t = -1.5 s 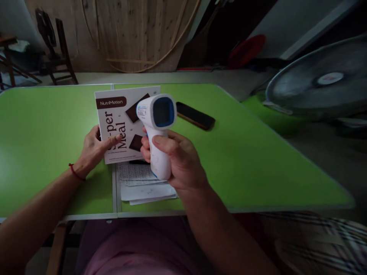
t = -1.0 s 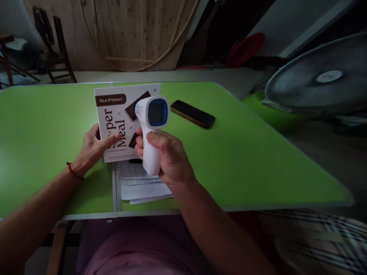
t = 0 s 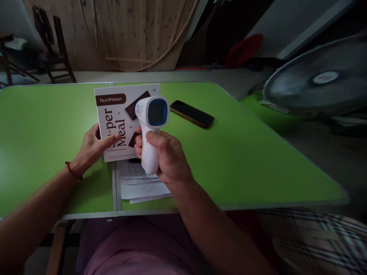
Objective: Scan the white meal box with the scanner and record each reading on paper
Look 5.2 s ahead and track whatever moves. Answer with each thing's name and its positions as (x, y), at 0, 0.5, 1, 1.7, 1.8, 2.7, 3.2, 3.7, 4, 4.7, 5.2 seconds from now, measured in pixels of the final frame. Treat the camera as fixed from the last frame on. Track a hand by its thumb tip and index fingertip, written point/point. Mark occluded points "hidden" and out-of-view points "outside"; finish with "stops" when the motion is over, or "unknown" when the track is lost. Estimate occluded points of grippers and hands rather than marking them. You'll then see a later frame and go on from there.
white meal box: (127, 122) (124, 116) (117, 105) (121, 100) stops
white and blue handheld scanner: (151, 129) (198, 112) (182, 131) (190, 132) stops
black pen: (136, 160) (136, 160) (136, 160) (164, 151) (169, 142) (191, 132) stops
left hand: (122, 136)/(115, 129) (120, 135)/(109, 123) (121, 132)/(109, 120) (126, 142)/(123, 127) (134, 151)/(139, 143) (161, 177)/(158, 165) stops
right hand: (142, 132)/(139, 137) (184, 130)/(185, 120) (183, 139)/(182, 130) (168, 159)/(168, 161) (172, 153)/(173, 156) (168, 146)/(173, 150) (168, 147)/(172, 151) (167, 147)/(172, 152) (169, 147)/(173, 151) stops

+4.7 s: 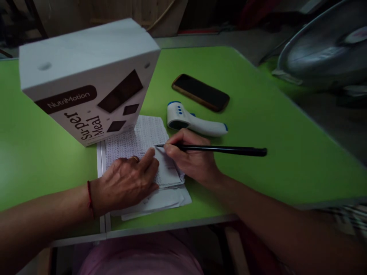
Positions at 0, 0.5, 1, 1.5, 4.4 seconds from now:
white meal box: (92, 82) (92, 82) (92, 82) (92, 82) (96, 91)
black pen: (212, 149) (212, 149) (216, 148) (215, 149) (139, 169)
left hand: (154, 184)/(150, 165) (154, 184)/(150, 165) (152, 182)/(151, 165) (152, 182)/(151, 165) (101, 135)/(82, 112)
right hand: (167, 144)/(171, 151) (167, 143)/(172, 149) (169, 143)/(174, 149) (169, 142)/(175, 149) (155, 166)/(151, 160)

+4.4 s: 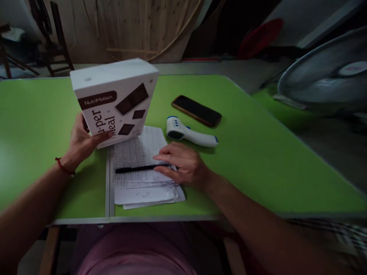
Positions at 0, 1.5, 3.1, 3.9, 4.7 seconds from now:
white meal box: (115, 103) (135, 126) (134, 125) (117, 102) hidden
white and blue handheld scanner: (189, 134) (161, 142) (156, 143) (180, 127) (178, 132)
black pen: (143, 168) (124, 177) stops
left hand: (115, 135)/(101, 118) (125, 146)/(118, 134) (124, 148)/(119, 132) (112, 135)/(100, 119) unknown
right hand: (156, 164)/(154, 160) (143, 151)/(144, 148) (138, 146)/(138, 147) (176, 136)/(175, 125) (174, 141)/(171, 132)

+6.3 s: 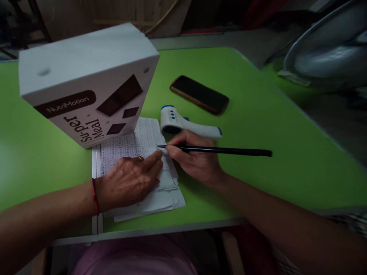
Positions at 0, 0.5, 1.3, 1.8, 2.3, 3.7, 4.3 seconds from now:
black pen: (215, 150) (214, 151) (214, 150) (216, 150) (216, 149) (224, 147) (218, 147)
right hand: (166, 145)/(171, 152) (166, 145)/(171, 153) (168, 145)/(172, 152) stops

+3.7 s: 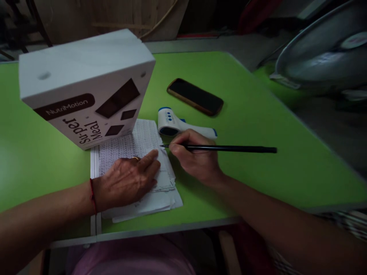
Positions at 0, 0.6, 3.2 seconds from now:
white meal box: (90, 89) (90, 89) (101, 94)
white and blue handheld scanner: (183, 127) (183, 127) (211, 93)
black pen: (219, 148) (213, 148) (116, 174)
left hand: (152, 177)/(153, 168) (152, 177)/(153, 168) (87, 132)/(86, 117)
right hand: (171, 145)/(175, 151) (169, 145)/(173, 151) (184, 114)/(191, 105)

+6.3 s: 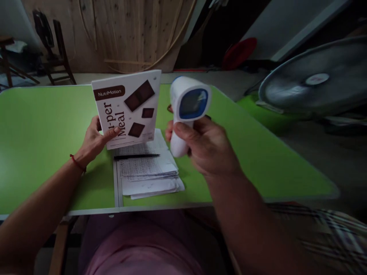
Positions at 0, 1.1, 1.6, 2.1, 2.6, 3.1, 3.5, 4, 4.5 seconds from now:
white and blue handheld scanner: (187, 114) (173, 133) (180, 130) stops
black pen: (136, 157) (136, 157) (163, 130) (201, 138) (191, 141) stops
right hand: (168, 126)/(166, 125) (170, 143)/(167, 140) (165, 144)/(168, 145) (170, 142)/(172, 143) (166, 145)/(168, 149) stops

